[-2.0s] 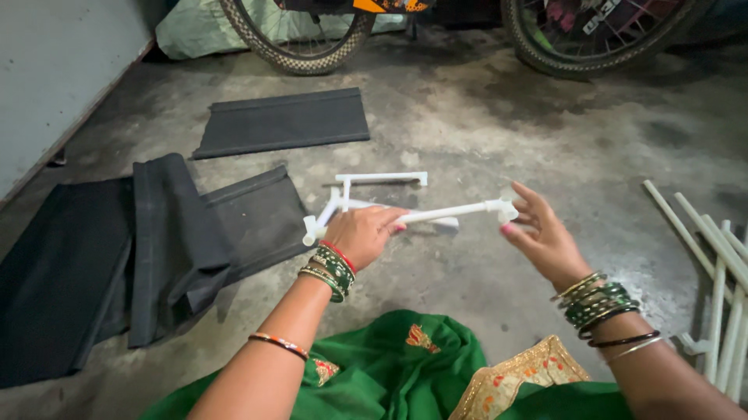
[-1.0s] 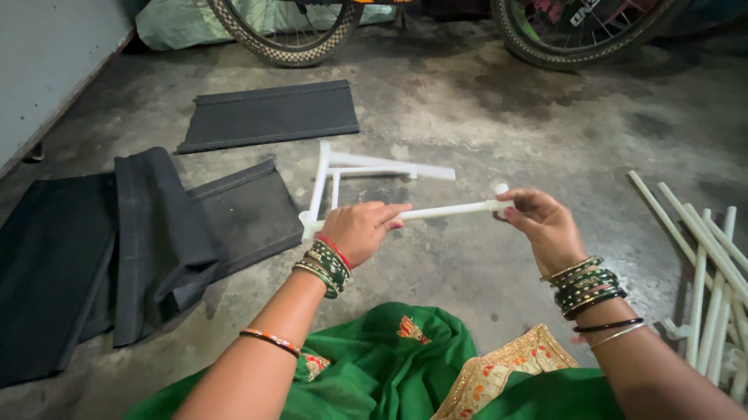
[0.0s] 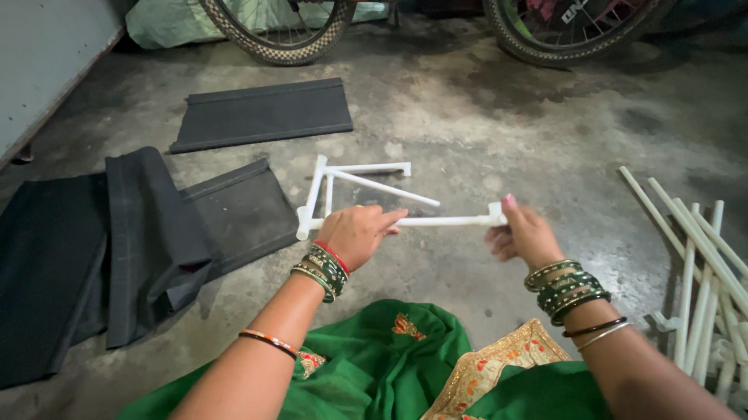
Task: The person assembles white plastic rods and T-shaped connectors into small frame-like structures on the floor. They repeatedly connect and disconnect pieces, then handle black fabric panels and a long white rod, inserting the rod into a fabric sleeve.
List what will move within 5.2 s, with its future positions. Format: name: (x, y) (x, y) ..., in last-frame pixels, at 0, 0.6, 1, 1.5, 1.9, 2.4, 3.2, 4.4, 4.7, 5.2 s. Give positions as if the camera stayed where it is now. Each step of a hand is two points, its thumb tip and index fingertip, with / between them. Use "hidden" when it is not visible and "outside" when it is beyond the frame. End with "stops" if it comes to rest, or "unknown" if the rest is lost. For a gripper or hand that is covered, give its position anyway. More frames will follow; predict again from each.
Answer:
white plastic rod: (383, 188) (378, 188) (390, 153) (391, 160) (384, 181) (381, 188) (386, 181) (387, 191) (388, 170) (389, 183)
white plastic connector: (321, 165) (317, 168) (323, 137) (324, 143) (324, 157) (323, 165) (325, 160) (326, 170) (326, 150) (327, 164)
right hand: (506, 200)/(488, 216) (495, 211)/(474, 227) (499, 221)/(507, 216) (499, 218)/(488, 208) (496, 229)/(490, 215) (493, 222)/(480, 218) (507, 218)/(508, 208) (500, 224)/(502, 197) (500, 214)/(489, 215) (526, 201)/(517, 196)

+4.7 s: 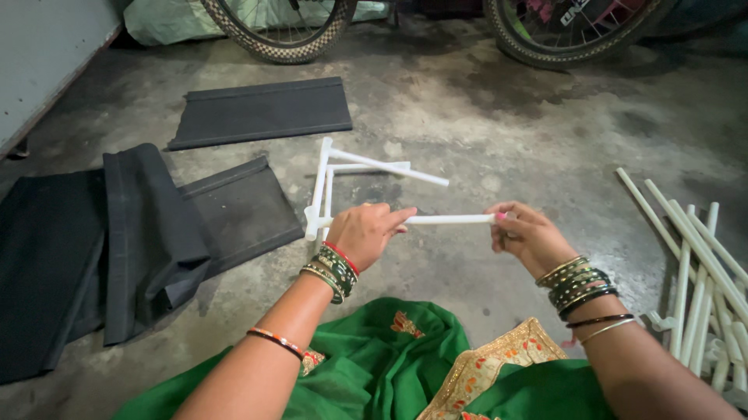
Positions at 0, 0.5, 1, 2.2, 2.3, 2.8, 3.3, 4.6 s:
white plastic rod: (414, 219) (411, 216) (409, 217) (410, 219) (410, 220) (412, 218) (410, 216) (456, 231)
white plastic rod: (320, 183) (319, 190) (318, 191) (319, 181) (319, 190) (321, 187) (318, 186) (364, 197)
white plastic rod: (389, 168) (390, 182) (387, 185) (390, 171) (388, 187) (393, 181) (388, 182) (434, 189)
white plastic connector: (313, 222) (311, 220) (309, 218) (310, 218) (309, 219) (311, 217) (309, 216) (355, 230)
white plastic connector: (327, 147) (329, 162) (326, 163) (328, 148) (328, 164) (332, 157) (327, 159) (373, 168)
left hand: (403, 230)/(413, 212) (403, 227)/(412, 209) (401, 227)/(410, 209) (399, 229)/(411, 212) (399, 228)/(411, 211) (402, 228)/(412, 209) (397, 225)/(409, 208) (447, 242)/(457, 222)
right hand: (500, 214)/(489, 214) (526, 201)/(517, 196) (519, 214)/(518, 186) (500, 230)/(495, 221) (498, 226)/(496, 206) (512, 218)/(504, 206) (504, 224)/(503, 216) (596, 257)/(597, 258)

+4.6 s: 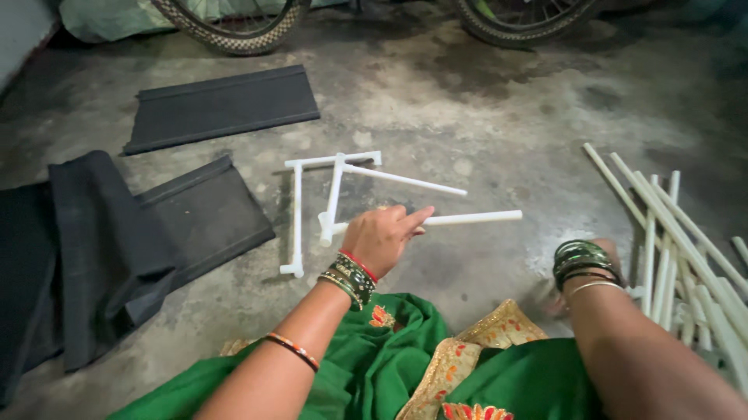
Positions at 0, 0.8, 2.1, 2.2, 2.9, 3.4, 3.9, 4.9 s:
white plastic rod: (430, 220) (362, 171) (400, 219) (401, 222) (403, 218) (375, 197) (457, 258) (528, 290)
white plastic rod: (334, 192) (457, 204) (481, 180) (477, 180) (486, 180) (508, 179) (482, 183) (371, 211)
white plastic rod: (406, 180) (447, 93) (405, 119) (400, 119) (415, 120) (450, 104) (410, 121) (316, 101)
white plastic connector: (328, 228) (429, 241) (486, 221) (485, 222) (490, 221) (497, 215) (481, 222) (414, 232)
white plastic connector: (341, 162) (475, 169) (471, 147) (465, 148) (476, 151) (504, 148) (473, 150) (329, 193)
left hand: (422, 232)/(431, 211) (381, 177)/(378, 167) (395, 232)/(390, 214) (387, 218)/(385, 217) (384, 228)/(376, 209) (355, 213)/(353, 201) (450, 275)/(446, 241) (393, 209)/(396, 217)
right hand: (570, 235)/(572, 235) (431, 221)/(426, 224) (480, 198)/(479, 212) (479, 201)/(479, 213) (486, 199)/(484, 212) (500, 194)/(498, 204) (477, 199)/(477, 212) (416, 216)/(408, 240)

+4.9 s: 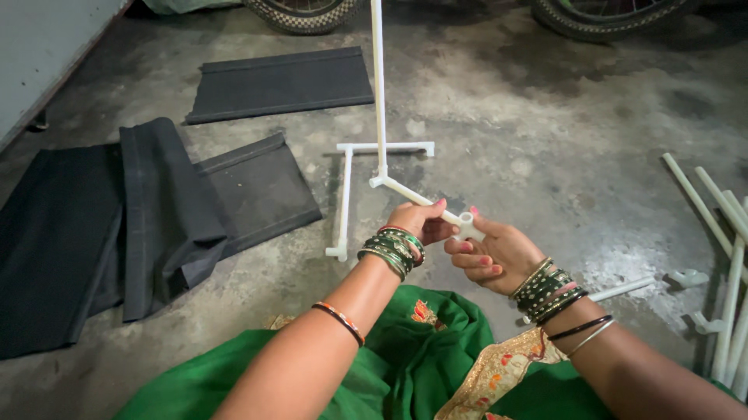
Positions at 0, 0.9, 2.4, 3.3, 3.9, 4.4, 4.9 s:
white plastic rod: (421, 201) (425, 185) (452, 199) (473, 223) (473, 216) (477, 210) (473, 206)
white plastic rod: (379, 82) hidden (486, 110) (505, 133) (524, 141) (529, 136) (536, 143)
white plastic connector: (380, 178) (368, 137) (460, 142) (516, 216) (528, 220) stops
left hand: (442, 202)/(444, 210) (428, 181)/(420, 176) (454, 217)/(465, 198) (455, 223)/(448, 229) (451, 223)/(444, 211) (445, 194)/(443, 190) (451, 198)/(446, 184)
right hand: (470, 211)/(459, 235) (452, 236)/(469, 213) (563, 269)/(569, 264) (513, 201)/(499, 195) (527, 202)/(513, 202) (531, 199)/(519, 197) (534, 201)/(521, 198)

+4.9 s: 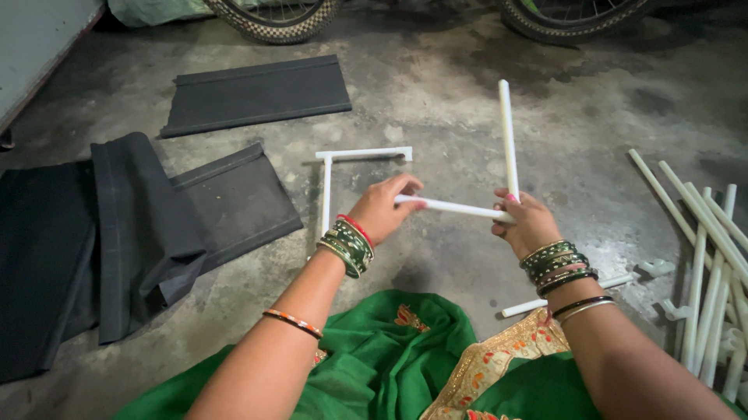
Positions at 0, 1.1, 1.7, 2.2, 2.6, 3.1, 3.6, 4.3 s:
white plastic rod: (446, 207) (447, 195) (414, 213) (485, 285) stops
white plastic rod: (508, 141) (509, 143) (518, 140) (450, 161) (380, 205) (373, 218) (376, 212) (379, 212)
white plastic connector: (510, 215) (506, 212) (506, 212) (487, 225) (469, 240) (462, 206) (470, 201) (474, 222)
left hand: (427, 200)/(421, 186) (398, 177)/(404, 184) (393, 185)/(385, 211) (424, 248)/(427, 221) (422, 223)/(417, 220) (408, 211)/(408, 214) (418, 209)/(412, 214) (423, 212)/(416, 215)
right hand: (510, 198)/(498, 195) (506, 196)/(495, 192) (510, 193)/(501, 190) (484, 204)/(469, 204) (457, 222)/(444, 231) (447, 212)/(457, 191) (486, 205)/(474, 188) (479, 209)/(466, 213)

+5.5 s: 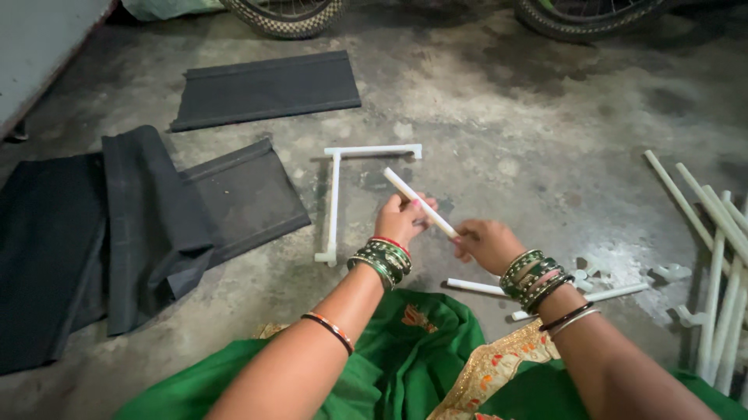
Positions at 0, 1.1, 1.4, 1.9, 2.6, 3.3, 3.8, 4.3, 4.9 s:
white plastic rod: (427, 210) (526, 239) stops
white rod frame with end connectors: (337, 153) (468, 125) (438, 137) (391, 167) (393, 157) (390, 158) (389, 152) stops
left hand: (414, 201)/(413, 197) (371, 220)/(389, 189) (375, 205)/(377, 168) (361, 193)/(381, 174) (359, 191)/(385, 169) (360, 188)/(381, 166) stops
right hand: (459, 237)/(460, 241) (581, 181)/(563, 183) (539, 193)/(527, 190) (492, 190)/(489, 184) (490, 205)/(488, 200) (496, 197)/(498, 175) (500, 200)/(495, 180) (518, 183)/(503, 185) (513, 187)/(524, 160)

